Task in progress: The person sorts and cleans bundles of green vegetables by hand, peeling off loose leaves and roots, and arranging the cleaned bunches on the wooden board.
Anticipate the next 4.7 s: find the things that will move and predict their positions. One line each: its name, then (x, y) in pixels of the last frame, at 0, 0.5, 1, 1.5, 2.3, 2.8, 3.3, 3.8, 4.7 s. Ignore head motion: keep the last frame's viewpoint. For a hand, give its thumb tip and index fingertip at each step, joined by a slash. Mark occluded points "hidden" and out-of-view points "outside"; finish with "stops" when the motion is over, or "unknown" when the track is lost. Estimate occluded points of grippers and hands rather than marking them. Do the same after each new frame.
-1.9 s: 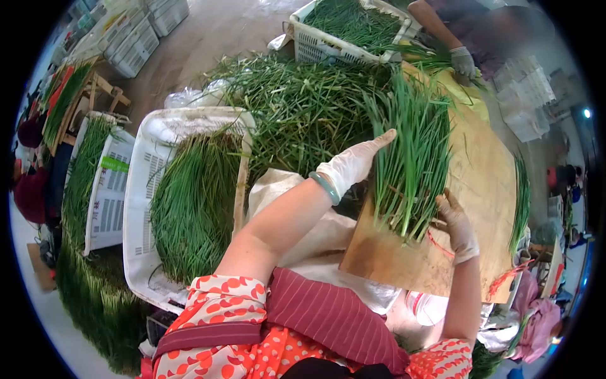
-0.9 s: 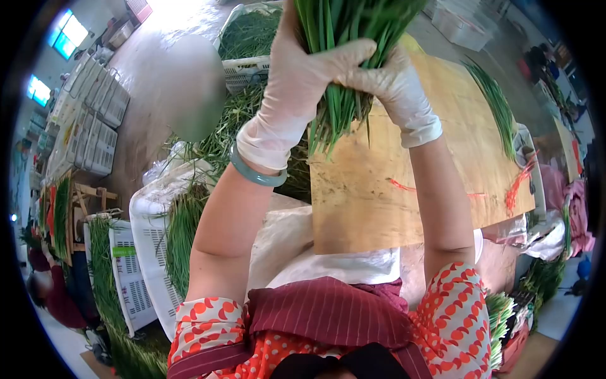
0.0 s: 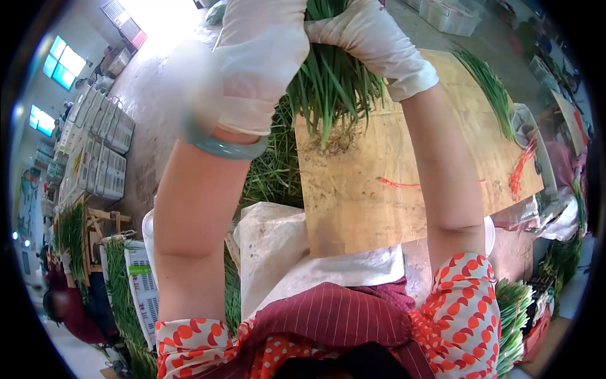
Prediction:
bunch of green garlic chives: (329, 52) (334, 66) (189, 70) (192, 132) (154, 136) (139, 146) (140, 154) (144, 169) (129, 176)
left hand: outside (362, 33)/(342, 16) (159, 23)/(169, 24) (179, 115)/(182, 117) (106, 144)/(111, 136) (90, 153)/(94, 141) (86, 160)/(90, 154) (86, 170)/(89, 163) (80, 172)/(81, 166)
right hand: outside (307, 77)/(316, 37) (386, 186)/(406, 146) (250, 124)/(255, 100) (210, 110)/(218, 93) (202, 139)/(195, 127) (283, 110)/(274, 112) (195, 164)/(195, 168) (182, 136)/(176, 147)

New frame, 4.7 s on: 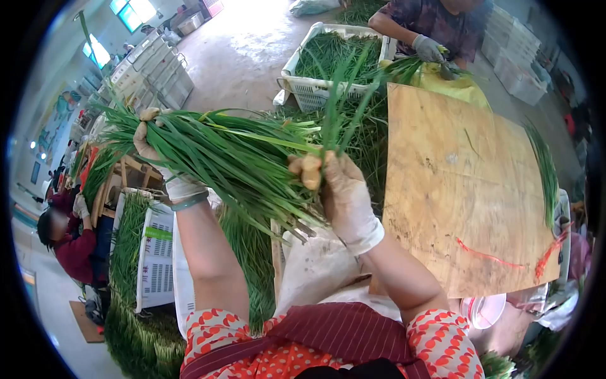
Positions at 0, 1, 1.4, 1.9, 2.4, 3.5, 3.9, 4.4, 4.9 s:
bunch of green garlic chives: (213, 156) (221, 160) (215, 184) (215, 186) (210, 184) (214, 183) (212, 186) (212, 188) (207, 191)
left hand: (145, 126)/(149, 119) (161, 133)/(164, 124) (141, 155)/(142, 150) (139, 158)/(144, 156) (130, 171)/(136, 167) (134, 178)/(139, 173) (137, 180)/(142, 175) (132, 186)/(138, 181) (125, 196)/(131, 188)
right hand: (333, 151)/(314, 157) (310, 124)/(307, 115) (342, 122)/(332, 129) (341, 119)/(340, 91) (383, 70)/(376, 69) (319, 149)/(313, 135) (323, 128)/(312, 133) (294, 155)/(284, 161) (303, 171)/(295, 161)

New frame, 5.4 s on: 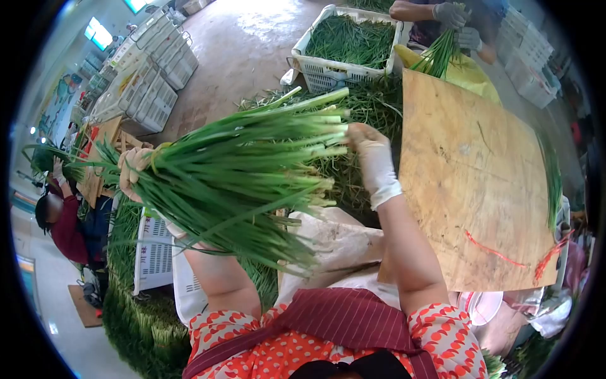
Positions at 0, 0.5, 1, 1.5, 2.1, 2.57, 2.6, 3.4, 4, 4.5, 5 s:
bunch of green garlic chives: (220, 172) (212, 191) (215, 188) (211, 185) (231, 161) (215, 177) (215, 178) (215, 179) (219, 175) (225, 172) (229, 176)
left hand: (124, 171)/(122, 172) (116, 190)/(114, 189) (121, 186)/(121, 186) (125, 181)/(129, 183) (151, 150)/(156, 142) (128, 178)/(130, 175) (126, 181)/(127, 176) (127, 186)/(129, 181) (128, 181)/(130, 172) (148, 152)/(150, 143) (138, 164)/(142, 152)
right hand: (349, 128)/(343, 126) (326, 159)/(317, 150) (312, 188)/(299, 158) (403, 113)/(390, 107) (333, 114)/(320, 111) (384, 102)/(373, 101) (398, 98)/(387, 96) (366, 125)/(369, 116) (301, 143)/(291, 137) (322, 121)/(311, 116) (310, 135)/(300, 132)

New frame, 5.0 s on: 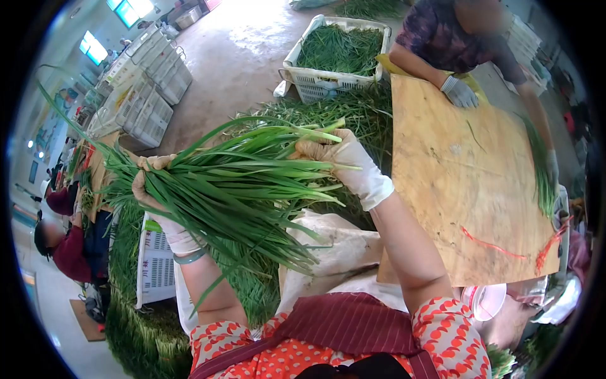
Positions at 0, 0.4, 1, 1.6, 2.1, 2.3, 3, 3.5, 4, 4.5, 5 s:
bunch of green garlic chives: (227, 185) (227, 186) (219, 194) (220, 189) (221, 189) (220, 186) (221, 181) (225, 180) (223, 183) (227, 183) (230, 183)
left hand: (141, 175)/(144, 164) (133, 189)/(133, 180) (131, 190)/(131, 185) (132, 191)/(143, 178) (138, 186)/(143, 176) (136, 190)/(141, 177) (147, 194)/(148, 185) (152, 187)/(155, 176) (151, 187)/(155, 176) (158, 188)/(161, 179) (162, 184)/(167, 169)
right hand: (300, 143)/(292, 140) (318, 133)/(309, 140) (295, 161)/(308, 143) (416, 72)/(400, 63) (297, 159)/(293, 157) (310, 132)/(307, 140) (305, 161)/(293, 157) (351, 142)/(338, 149) (380, 121)/(365, 122) (302, 154)/(314, 144) (286, 155)/(284, 152)

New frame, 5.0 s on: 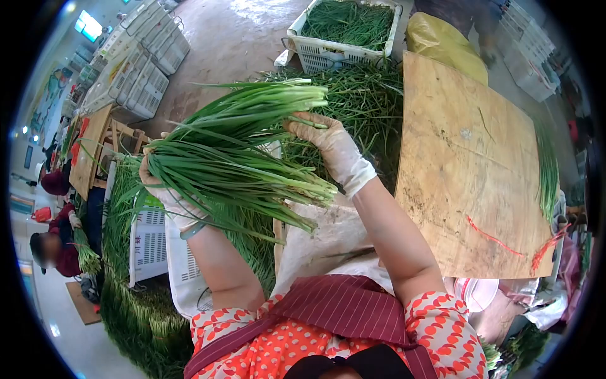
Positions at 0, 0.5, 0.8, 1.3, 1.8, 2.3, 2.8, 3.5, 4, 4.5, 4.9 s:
bunch of green garlic chives: (225, 153) (224, 155) (221, 156) (220, 158) (204, 163) (213, 163) (216, 170) (214, 177) (215, 186) (211, 195) (211, 191)
left hand: (150, 157)/(155, 140) (145, 153)/(152, 140) (139, 152)/(145, 140) (138, 155)/(143, 146) (133, 169)/(136, 162) (143, 166)/(147, 158) (134, 174)/(142, 167) (124, 183)/(123, 186) (126, 187)/(122, 182) (117, 194)/(113, 189) (113, 197)/(110, 191)
right hand: (292, 124)/(289, 121) (311, 133)/(299, 129) (304, 133)/(296, 125) (351, 148)/(339, 140) (374, 116)/(387, 99) (269, 131)/(263, 130) (297, 142)/(284, 135) (350, 123)/(351, 105) (295, 125)/(288, 118) (328, 102)/(320, 95) (291, 147)/(279, 125)

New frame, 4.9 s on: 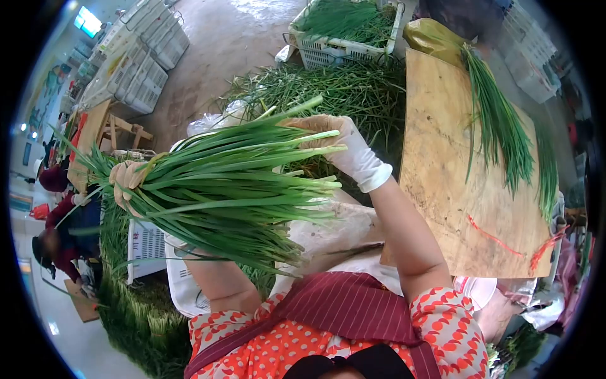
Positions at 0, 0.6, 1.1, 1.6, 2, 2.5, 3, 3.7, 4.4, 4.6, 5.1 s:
bunch of green garlic chives: (216, 188) (206, 153) (230, 71) (241, 107) (244, 132) (239, 143) (245, 150) stops
left hand: (113, 194)/(110, 188) (112, 143)/(119, 139) (207, 34)/(218, 27) (181, 62)/(194, 55) (169, 137)/(175, 124) (161, 160)/(167, 147) (175, 162)/(185, 150) (170, 162)/(173, 146) (174, 165)/(177, 149) (175, 163)/(178, 147) (170, 165)/(178, 150)
right hand: (300, 143)/(288, 121) (357, 113)/(364, 107) (251, 118)/(271, 63) (321, 71)/(325, 48) (322, 132)/(324, 115) (403, 86)/(391, 84) (268, 108)/(272, 110) (329, 112)/(329, 96) (278, 116)/(296, 97) (249, 128)/(253, 129) (284, 235)/(287, 230)

